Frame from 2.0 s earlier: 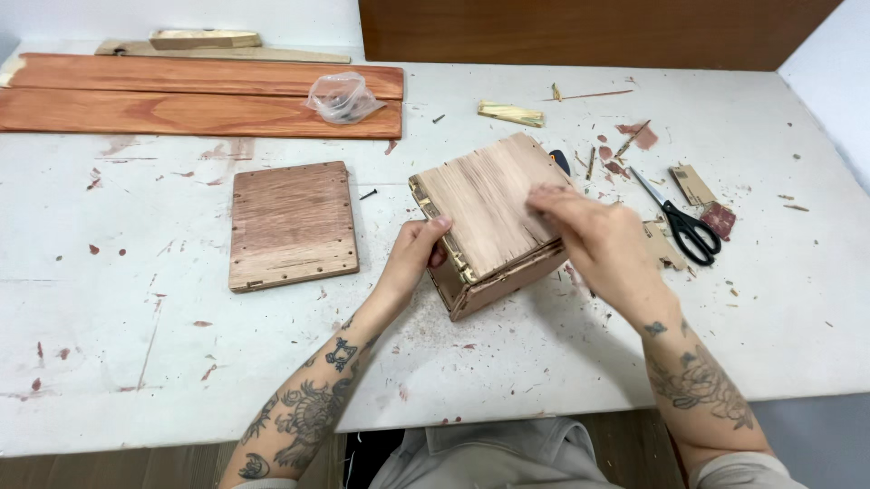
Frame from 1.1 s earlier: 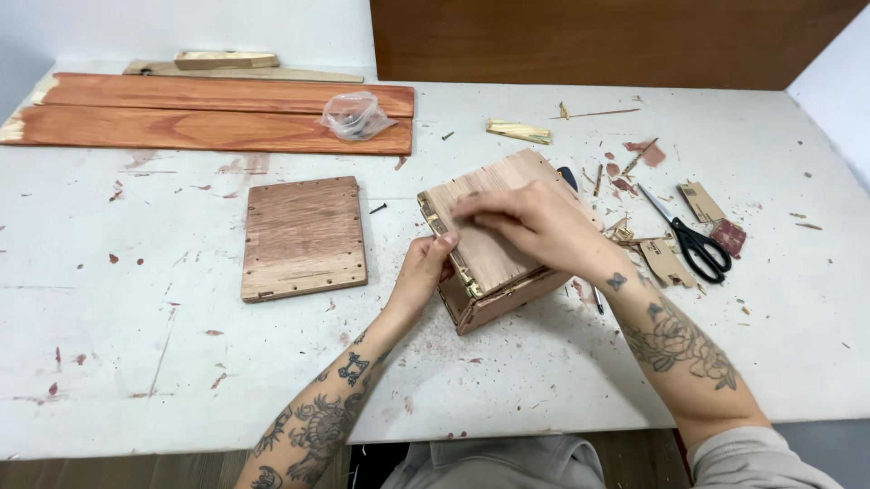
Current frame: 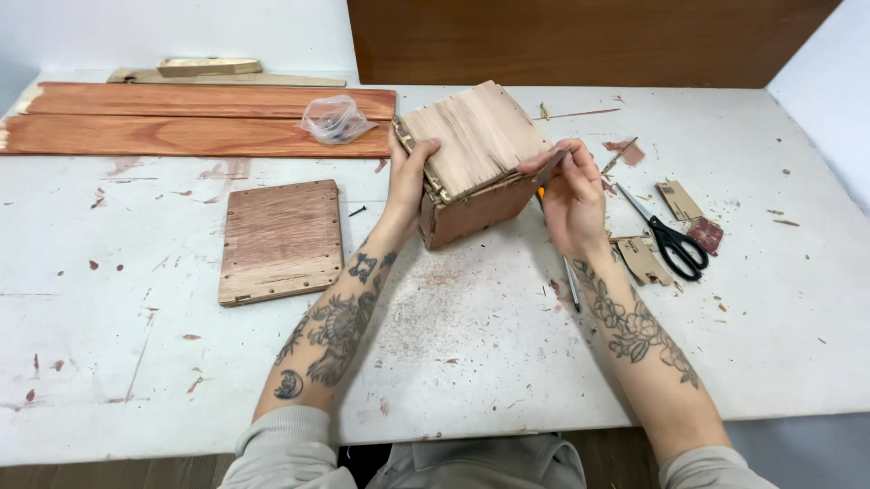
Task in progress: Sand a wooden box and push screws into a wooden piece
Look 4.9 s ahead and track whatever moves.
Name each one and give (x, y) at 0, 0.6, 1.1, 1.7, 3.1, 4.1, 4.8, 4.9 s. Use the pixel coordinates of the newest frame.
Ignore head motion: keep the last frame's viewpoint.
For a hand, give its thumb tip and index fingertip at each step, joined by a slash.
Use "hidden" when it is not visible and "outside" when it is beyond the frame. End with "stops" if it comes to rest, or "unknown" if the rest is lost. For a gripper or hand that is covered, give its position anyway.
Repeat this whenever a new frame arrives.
open plywood box: (473, 190) (456, 166) stops
pale plywood panel: (472, 139) (469, 122) (476, 255) (500, 256) stops
dark red sandpaper piece: (546, 168) (515, 119) (528, 265) hidden hidden hidden hidden hidden
left hand: (434, 134)/(393, 115) (387, 127)/(406, 113) (459, 269)/(446, 238) (488, 278)/(489, 264) (484, 303)/(496, 259) (485, 301)/(495, 257) (485, 302)/(499, 258) (481, 296)/(495, 257)
right hand: (570, 154)/(560, 153) (541, 106)/(530, 111) (554, 253)/(534, 261) (545, 250)/(528, 235) (481, 299)/(474, 276) (485, 289)/(481, 271) (494, 291)/(487, 276) (492, 287)/(485, 269)

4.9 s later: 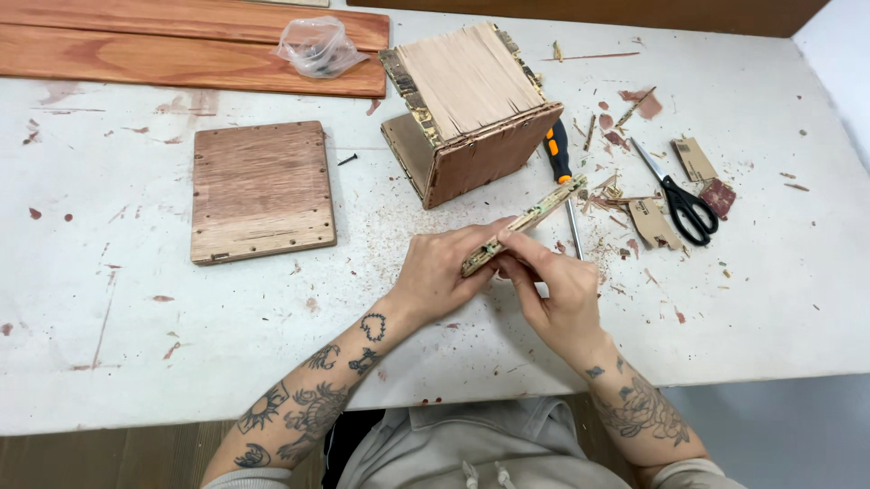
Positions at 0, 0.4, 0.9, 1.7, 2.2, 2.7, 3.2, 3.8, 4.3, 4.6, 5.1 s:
pale plywood panel: (523, 228) (518, 224) (520, 219) (518, 219) (528, 219) (485, 235) (462, 247) (482, 263) (476, 253) (470, 253) (496, 255)
dark red sandpaper piece: hidden hidden hidden hidden hidden (527, 263) (528, 273) (513, 292) (518, 293) (521, 290) (516, 310)
left hand: (496, 264)/(515, 221) (498, 253)/(509, 221) (497, 250)/(502, 223) (504, 248)/(513, 190) (526, 210)/(514, 189) (468, 232)/(454, 218) (429, 257)/(423, 233) (439, 255)/(475, 240) (446, 264)/(492, 239) (416, 250)/(462, 220) (442, 256)/(473, 248)
right hand: (512, 257)/(507, 237) (572, 215)/(572, 168) (517, 244)/(506, 198) (572, 201)/(573, 147) (563, 215)/(560, 172) (522, 257)/(520, 197) (517, 274)/(516, 209) (500, 293)/(509, 233) (504, 290)/(516, 229) (507, 289)/(519, 228) (498, 305)/(496, 248)

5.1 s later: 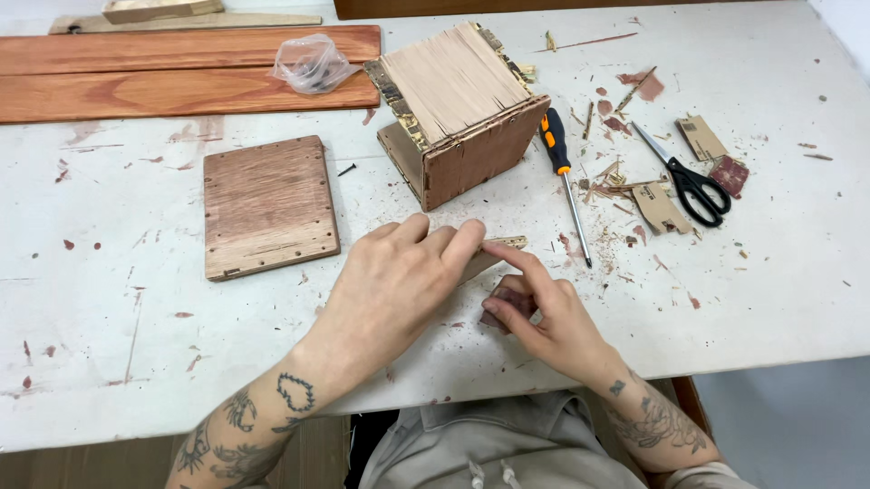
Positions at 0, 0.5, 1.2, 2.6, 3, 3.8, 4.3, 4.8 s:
pale plywood panel: (483, 254) (504, 260) (502, 262) (484, 259) (467, 259) (489, 263) (502, 263) (503, 259)
dark red sandpaper piece: (507, 307) (514, 303) (540, 248) (587, 275) (495, 303) (531, 299) stops
left hand: (428, 258)/(456, 248) (461, 256)/(483, 250) (470, 247)/(492, 239) (450, 247)/(471, 242) (427, 258)/(453, 239) (457, 273)/(452, 258) (470, 281)/(463, 280) (467, 282)/(508, 226)
right hand: (490, 303)/(483, 246) (494, 299)/(502, 263) (559, 237)/(542, 227) (575, 251)/(574, 225) (478, 301)/(487, 241) (518, 291)/(522, 237) (528, 289)/(524, 246) (521, 287)/(530, 233)

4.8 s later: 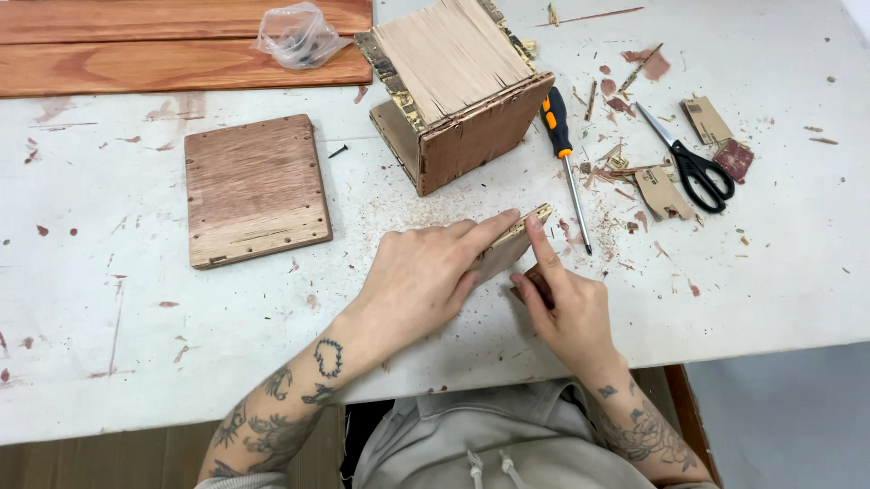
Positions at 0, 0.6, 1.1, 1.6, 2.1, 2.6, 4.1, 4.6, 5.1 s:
pale plywood panel: (503, 247) (500, 238) (499, 236) (499, 234) (497, 239) (498, 240) (524, 237) stops
dark red sandpaper piece: (534, 285) (509, 298) (506, 298) (521, 285) (531, 278) (526, 287) hidden (539, 276) (577, 260)
left hand: (466, 273)/(509, 214) (461, 275)/(490, 219) (462, 275)/(489, 219) (461, 270)/(493, 215) (460, 271)/(489, 220) (459, 276)/(491, 228) (484, 281)/(468, 253) (485, 278)/(499, 246) (483, 278)/(494, 245)
right hand: (521, 276)/(531, 220) (500, 291)/(503, 238) (501, 288)/(497, 242) (516, 275)/(519, 223) (522, 268)/(525, 216) (515, 277)/(512, 231) (490, 290)/(478, 242) (524, 273)/(521, 218) (567, 243)/(589, 183)

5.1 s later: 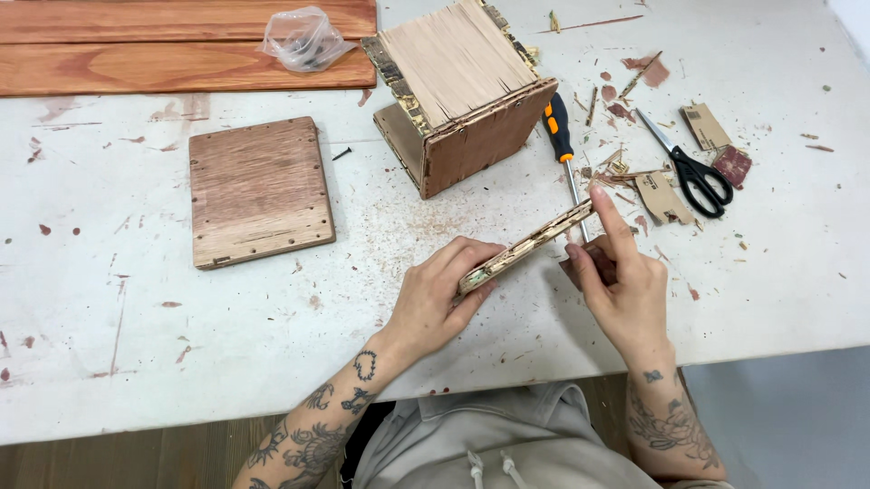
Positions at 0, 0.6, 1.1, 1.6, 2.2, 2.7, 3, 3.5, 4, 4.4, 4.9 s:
pale plywood panel: (527, 246) (529, 246) (528, 248) (524, 247) (520, 250) (528, 251) (503, 261) (500, 267) (481, 278) (489, 268) (497, 227)
dark red sandpaper piece: (585, 266) (582, 269) (579, 270) (572, 280) (565, 281) (582, 251) stops
black screw: (341, 153) (341, 153) (341, 153) (341, 153) (341, 153) (341, 153) (341, 153) (346, 144) (492, 243) (514, 252) (539, 261)
left hand: (491, 283)/(503, 250) (501, 275)/(509, 236) (478, 288)/(489, 265) (463, 280)/(476, 265) (460, 284)/(463, 271) (466, 283)/(462, 243) (443, 265)/(432, 211) (338, 152)/(333, 152) (488, 246)/(489, 236) (503, 302)/(500, 224) (496, 273)/(534, 205)
right hand: (574, 249)/(597, 190) (573, 252)/(605, 187) (571, 251)/(605, 188) (565, 259)/(607, 191) (558, 263)/(603, 193) (595, 235)/(594, 228) (568, 257)/(566, 204) (515, 250)/(517, 212) (493, 249)/(485, 220) (514, 251)/(504, 236) (548, 266)/(529, 266)

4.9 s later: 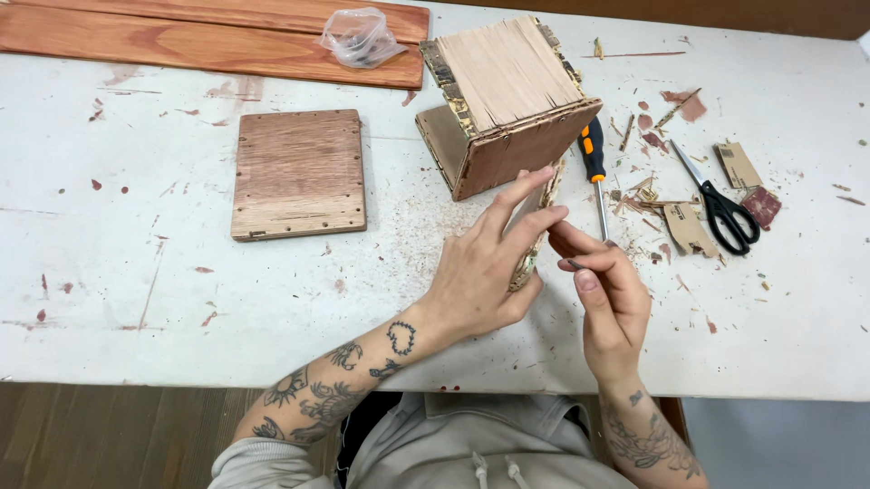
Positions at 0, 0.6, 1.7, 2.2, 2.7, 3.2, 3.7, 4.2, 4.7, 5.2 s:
pale plywood panel: (536, 228) (542, 239) (500, 274) (492, 285) (491, 287) (490, 287) (490, 288) (490, 281) (493, 278) (490, 288)
black screw: (574, 265) (571, 276) (605, 287) (588, 289) (583, 293) (578, 291) (578, 292) (585, 285) (589, 282) (600, 290)
left hand: (527, 273)/(576, 210) (543, 297)/(577, 221) (528, 299)/(520, 266) (532, 303)/(519, 283) (531, 305)/(515, 287) (521, 281)/(514, 291) (526, 283)/(516, 293) (539, 297)/(517, 282) (540, 305)/(513, 281) (527, 289)/(513, 294)
right hand: (581, 272)/(561, 270) (587, 285)/(566, 285) (624, 288)/(610, 285) (609, 294)/(588, 288) (620, 311)/(591, 289) (599, 301)/(591, 290) (595, 303)/(579, 289) (593, 300)/(577, 284) (604, 293)/(585, 276) (615, 301)/(593, 285)

